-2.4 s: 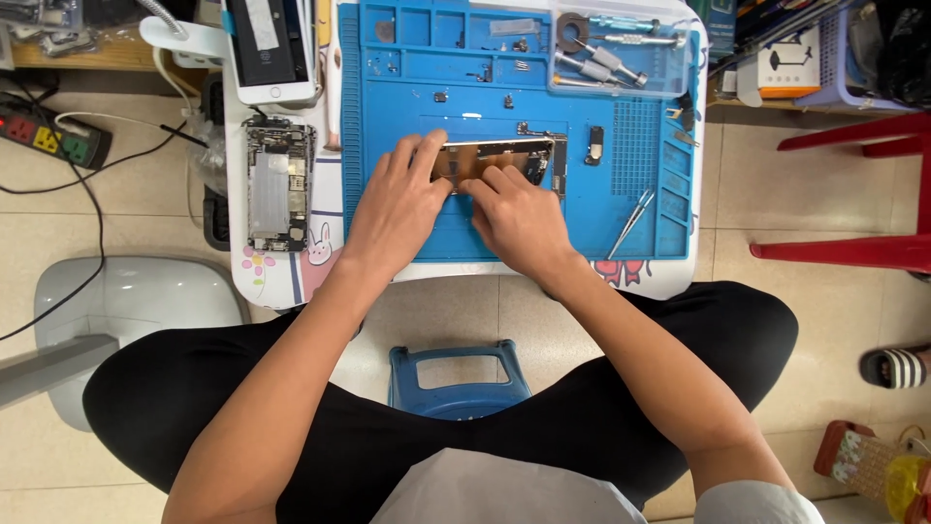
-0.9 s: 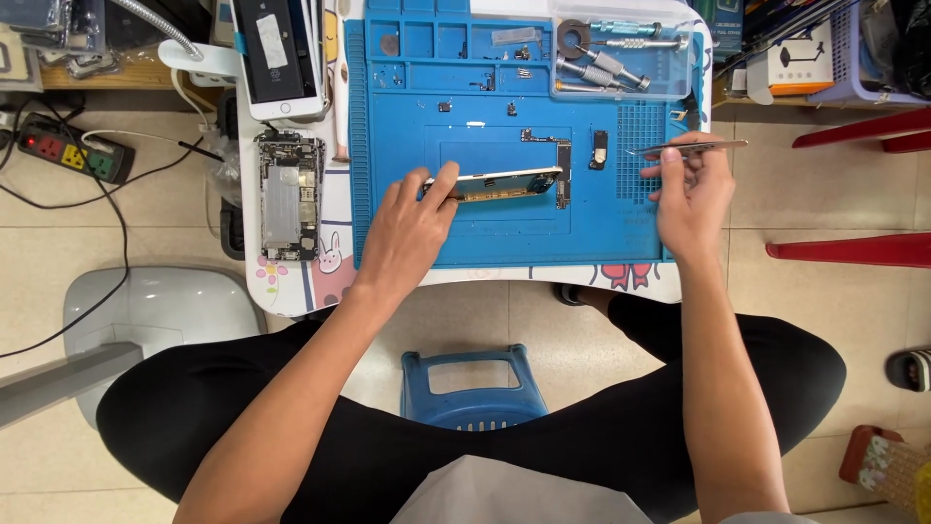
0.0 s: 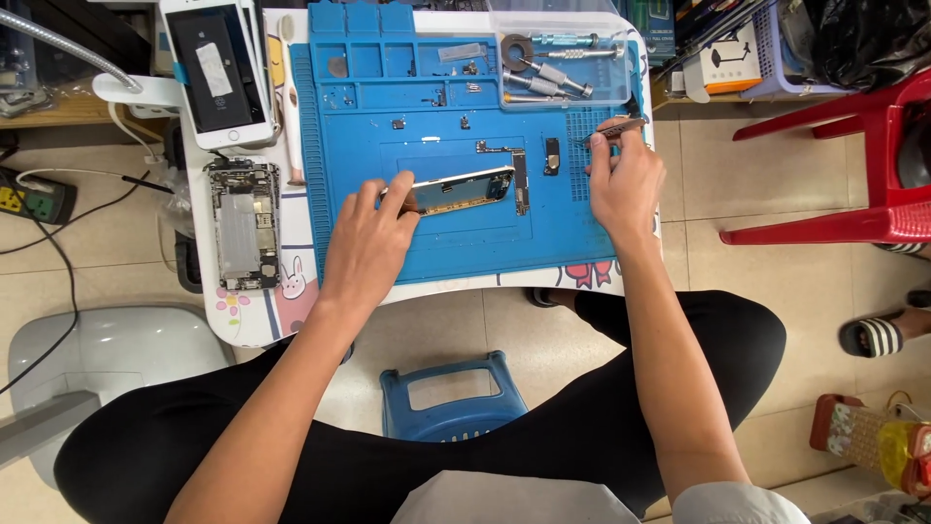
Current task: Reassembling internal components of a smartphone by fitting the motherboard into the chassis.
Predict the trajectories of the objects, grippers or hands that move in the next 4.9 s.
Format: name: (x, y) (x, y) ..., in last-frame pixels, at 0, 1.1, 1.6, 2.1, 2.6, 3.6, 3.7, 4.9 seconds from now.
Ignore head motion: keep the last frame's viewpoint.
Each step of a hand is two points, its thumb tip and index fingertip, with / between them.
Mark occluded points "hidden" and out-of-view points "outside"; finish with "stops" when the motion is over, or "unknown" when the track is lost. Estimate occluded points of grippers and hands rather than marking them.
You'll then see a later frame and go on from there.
metal tweezers: (617, 130) (487, 215) (469, 212) (467, 213) (467, 211) (467, 212) (466, 212) (454, 199)
right hand: (603, 135)/(602, 131) (471, 215)/(464, 209) (458, 211)/(451, 205) (456, 211)/(449, 205) (457, 210)/(451, 204) (459, 211)/(451, 203) (459, 211)/(451, 203) (448, 200)/(449, 195)

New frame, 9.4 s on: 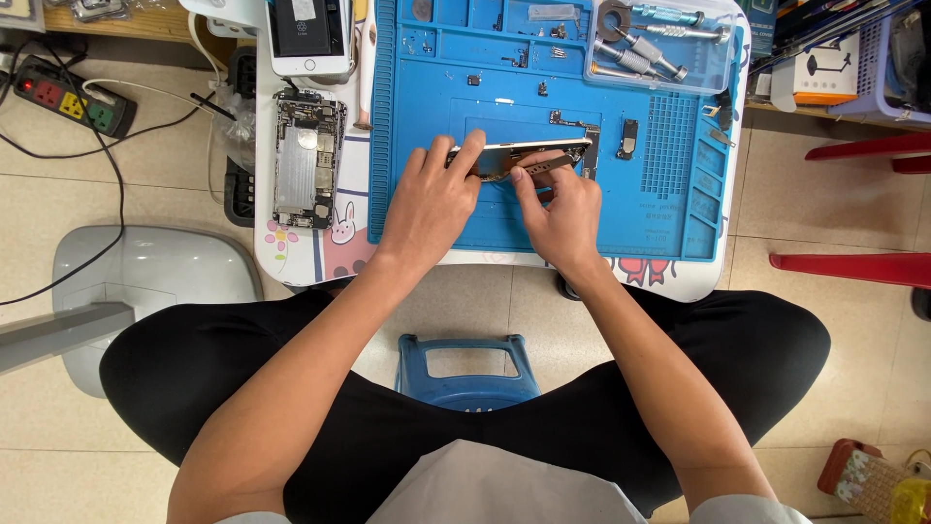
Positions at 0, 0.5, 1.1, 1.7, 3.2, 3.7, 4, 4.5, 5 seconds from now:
metal tweezers: (529, 170) (535, 169) (535, 170) (535, 170) (634, 246) (658, 236) stops
silver precision screwdriver: (655, 55) (655, 55) (655, 55) (655, 55) (655, 55) (655, 55) (655, 55) (667, 59) (682, 95)
right hand: (517, 169)/(518, 166) (525, 167)/(522, 167) (523, 167)/(519, 165) (523, 169)/(520, 167) (650, 243)/(651, 235) (687, 61)/(684, 55) (680, 61)/(677, 69) (676, 64)/(675, 66) (671, 103)/(663, 86)

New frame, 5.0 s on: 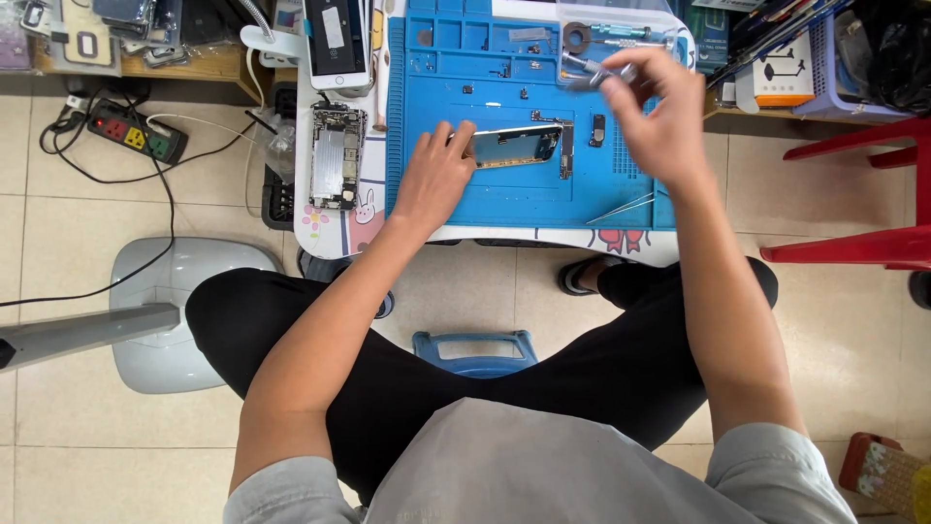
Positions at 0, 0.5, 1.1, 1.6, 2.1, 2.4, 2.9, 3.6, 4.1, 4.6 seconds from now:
silver precision screwdriver: (614, 73) (511, 149) (501, 128) (494, 131) stops
right hand: (608, 80)/(600, 68) (511, 145)/(504, 121) (503, 115)/(511, 114) (499, 122)/(507, 120) stops

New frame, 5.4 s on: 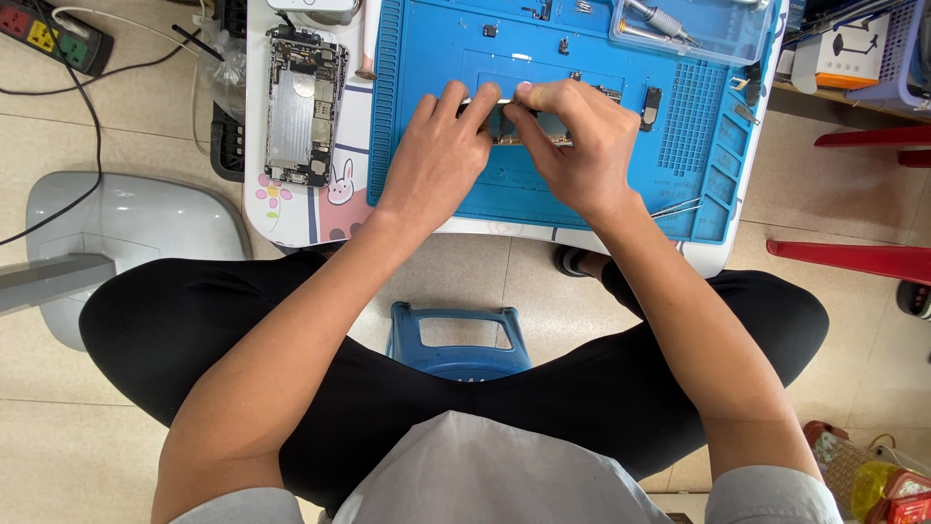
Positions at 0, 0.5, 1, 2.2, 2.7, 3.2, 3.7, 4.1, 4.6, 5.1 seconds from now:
right hand: (512, 98)/(525, 102) (500, 94)/(527, 103) (508, 92)/(528, 99) (511, 94)/(528, 99) (506, 89)/(533, 101) (509, 87)/(524, 82) (519, 84)/(527, 78) (515, 87)/(525, 82) (510, 87)/(533, 98) (509, 85)/(532, 96)

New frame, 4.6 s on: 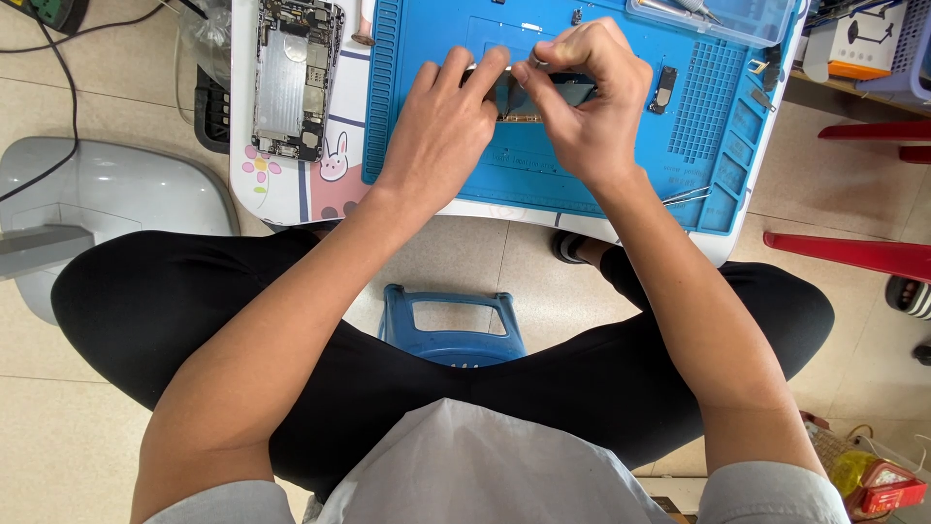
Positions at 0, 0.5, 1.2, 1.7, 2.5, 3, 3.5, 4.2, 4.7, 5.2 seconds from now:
gold smartphone chassis: (534, 95) (533, 95) (541, 89) (542, 81) (532, 78) (531, 74) (533, 70) (551, 103) (567, 111) (586, 125)
silver precision screwdriver: (522, 76) (521, 76) (649, 15) (514, 126) (505, 116) (495, 118) (507, 113) (530, 147) (546, 153) (561, 162)
left hand: (469, 100)/(469, 124) (465, 100)/(468, 124) (473, 119)/(490, 111) (456, 115)/(498, 85) (464, 87)/(482, 50) (462, 86)/(478, 59) (475, 91)/(486, 40) (491, 121)/(510, 55) (509, 119)/(526, 60) (526, 131)/(543, 77)
right hand: (522, 59)/(547, 71) (520, 57)/(546, 69) (639, 24)/(634, 7) (511, 121)/(502, 121) (504, 114)/(494, 109) (506, 118)/(486, 106) (496, 121)/(488, 113) (512, 146)/(517, 147) (523, 151)/(531, 149) (547, 171)/(551, 166)

